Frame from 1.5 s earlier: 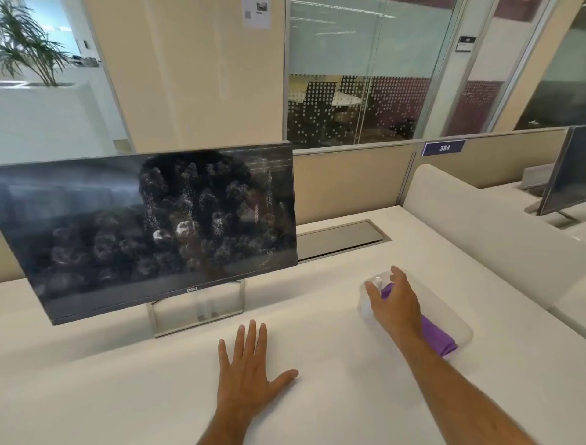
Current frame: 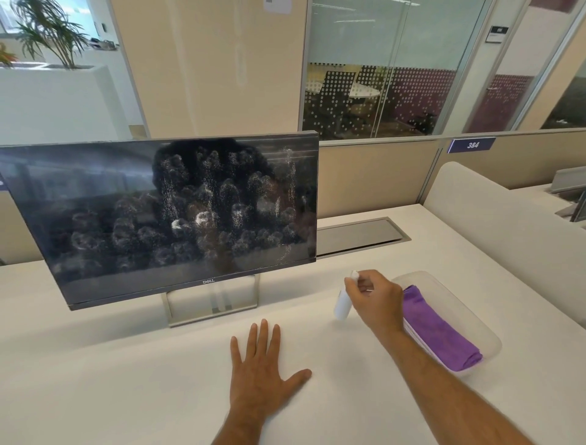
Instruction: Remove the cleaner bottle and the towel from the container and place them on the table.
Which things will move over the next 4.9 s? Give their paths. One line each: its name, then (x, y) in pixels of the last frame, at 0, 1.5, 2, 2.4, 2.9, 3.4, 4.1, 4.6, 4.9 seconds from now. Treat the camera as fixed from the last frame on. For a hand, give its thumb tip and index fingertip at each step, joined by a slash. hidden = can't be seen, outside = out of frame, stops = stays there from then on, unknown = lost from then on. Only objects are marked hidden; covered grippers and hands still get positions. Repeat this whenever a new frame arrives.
small white spray bottle: (345, 300) (340, 314) stops
purple microfiber towel: (438, 330) (417, 319) (418, 319) (433, 312) (370, 288) (270, 360) (245, 387) (245, 412) (252, 393)
small clear bottle cap: (354, 275) (346, 294) stops
left hand: (308, 370)/(276, 334) (307, 369)/(273, 323) (307, 369)/(273, 323) (305, 368)/(274, 325) (308, 316)/(294, 303) (264, 325)/(274, 327) (198, 375)/(206, 374) (220, 363)/(242, 362) (205, 373)/(217, 371)
right hand: (348, 280)/(354, 281) (417, 323)/(414, 316) (420, 323)/(420, 311) (424, 295)/(426, 287) (363, 271)/(361, 258) (258, 326)/(259, 317) (280, 354)/(280, 348) (227, 347)/(238, 360) (247, 355)/(242, 353)

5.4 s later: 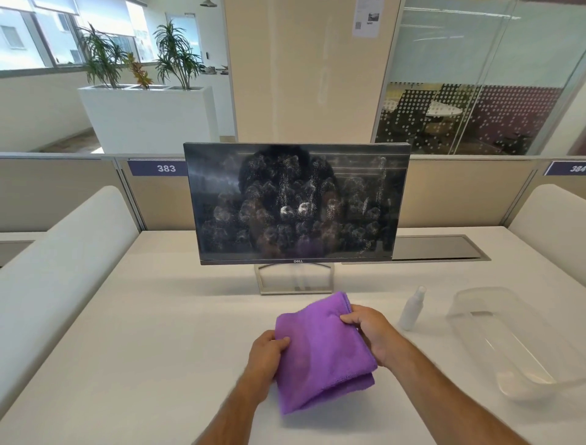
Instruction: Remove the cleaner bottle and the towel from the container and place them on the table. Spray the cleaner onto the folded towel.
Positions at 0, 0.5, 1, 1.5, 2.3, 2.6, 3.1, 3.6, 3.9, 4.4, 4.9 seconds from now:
small white spray bottle: (412, 310) (412, 310) (412, 310) (412, 310) (412, 310) (412, 310) (414, 307) (394, 301) (338, 305) (308, 320) (306, 320)
purple microfiber towel: (322, 353) (317, 366) (321, 363) (321, 363) (314, 366) stops
small clear bottle cap: (421, 291) (421, 291) (421, 291) (421, 291) (421, 291) (421, 291) (422, 290) (402, 285) (343, 279) (299, 284) hidden
left hand: (285, 340)/(289, 341) (291, 345)/(280, 330) (305, 365)/(288, 330) (312, 369)/(288, 329) (318, 401)/(291, 327) (311, 380)/(282, 323) (273, 359)/(247, 323) (270, 357)/(246, 322) (270, 352)/(246, 321) (295, 279)/(314, 279) (290, 278)/(307, 287)
right hand: (342, 325)/(331, 319) (340, 340)/(342, 325) (338, 345)/(352, 349) (349, 360)/(351, 362) (313, 375)/(327, 326) (331, 346)/(347, 309) (398, 307)/(423, 303) (380, 300)/(390, 298) (330, 304)/(336, 293) (298, 313)/(294, 311) (297, 308)/(291, 286)

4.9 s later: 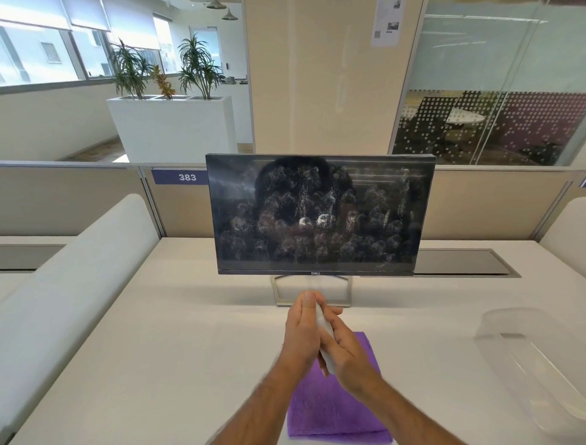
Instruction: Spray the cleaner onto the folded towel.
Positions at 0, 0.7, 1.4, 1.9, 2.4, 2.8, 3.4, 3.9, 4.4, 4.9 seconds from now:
small white spray bottle: (325, 337) (318, 331) (343, 322) (343, 325) (353, 327) (357, 338) (378, 360) (378, 357) (361, 358) (349, 357)
small clear bottle cap: hidden hidden (208, 311) hidden hidden hidden (196, 336) stops
left hand: (309, 293)/(327, 303) (301, 287)/(318, 297) (215, 315)/(206, 313) (204, 328)/(196, 327) (210, 321)/(188, 316) (247, 338)/(233, 324) (256, 363)/(237, 336) stops
right hand: (316, 324)/(309, 300) (310, 324)/(304, 310) (330, 321)/(339, 311) (334, 323)/(342, 313) (345, 324)/(344, 311) (350, 328)/(357, 298) (369, 372)/(375, 325) (374, 371)/(373, 320) (360, 372)/(354, 321) (347, 369)/(340, 317)

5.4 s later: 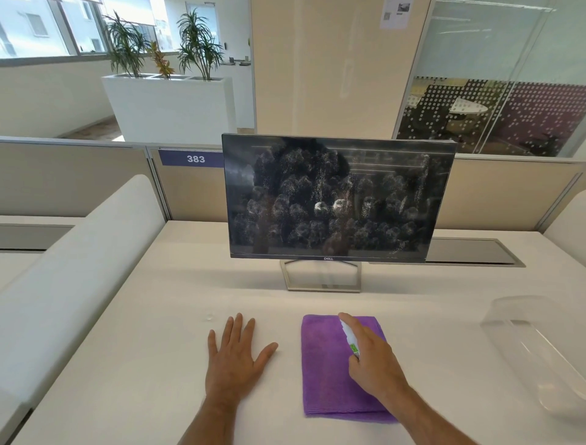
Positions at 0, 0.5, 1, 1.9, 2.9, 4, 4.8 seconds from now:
small white spray bottle: (353, 343) (347, 354) (362, 362) (399, 365) (408, 391) (360, 381) (353, 406)
left hand: (272, 344)/(250, 317) (272, 344)/(250, 318) (272, 354)/(249, 324) (273, 372)/(250, 336) stops
right hand: (351, 355)/(342, 311) (353, 366)/(334, 321) (369, 376)/(348, 326) (404, 381)/(393, 324) (421, 415)/(397, 354) (373, 395)/(345, 343) (369, 414)/(331, 371)

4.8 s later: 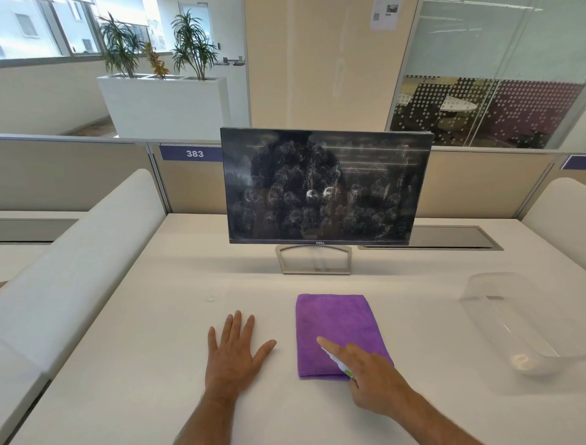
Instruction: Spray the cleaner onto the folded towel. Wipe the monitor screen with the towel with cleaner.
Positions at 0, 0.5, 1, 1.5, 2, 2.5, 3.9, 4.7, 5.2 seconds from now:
small white spray bottle: (342, 365) (373, 365) (401, 364) (394, 339) (371, 322) (347, 322) (422, 284) stops
left hand: (270, 341)/(249, 314) (270, 342)/(249, 314) (270, 342)/(249, 313) (270, 342)/(249, 313) (270, 341)/(249, 313) (269, 341)/(249, 314) (285, 327)/(263, 299) (285, 326)/(264, 298) (289, 315)/(276, 312)
right hand: (355, 373)/(322, 336) (386, 374)/(352, 334) (412, 374)/(382, 334) (402, 355)/(378, 312) (381, 341)/(361, 298) (354, 337)/(332, 294) (408, 289)/(425, 281) (409, 293)/(428, 282) (391, 315)/(403, 312)

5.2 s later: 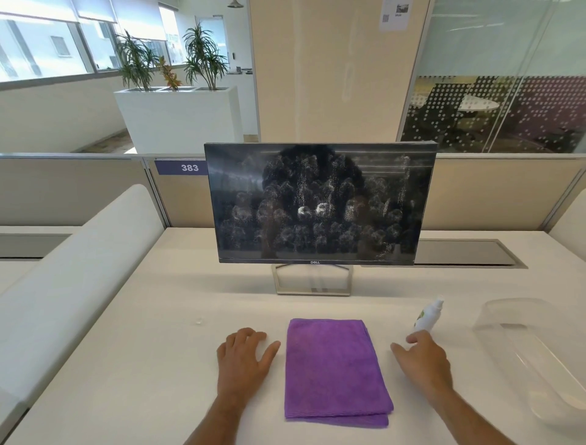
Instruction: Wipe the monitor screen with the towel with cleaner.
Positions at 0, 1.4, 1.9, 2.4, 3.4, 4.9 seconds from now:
purple microfiber towel: (334, 371) (344, 373) (342, 364) (388, 276) (409, 210) (394, 243)
left hand: (277, 344)/(265, 339) (348, 326)/(368, 319) (353, 293)/(361, 280) (295, 169)/(285, 153) (278, 136)/(277, 120) (277, 135)/(279, 120)
right hand: (393, 345)/(407, 342) (345, 314)/(333, 328) unknown

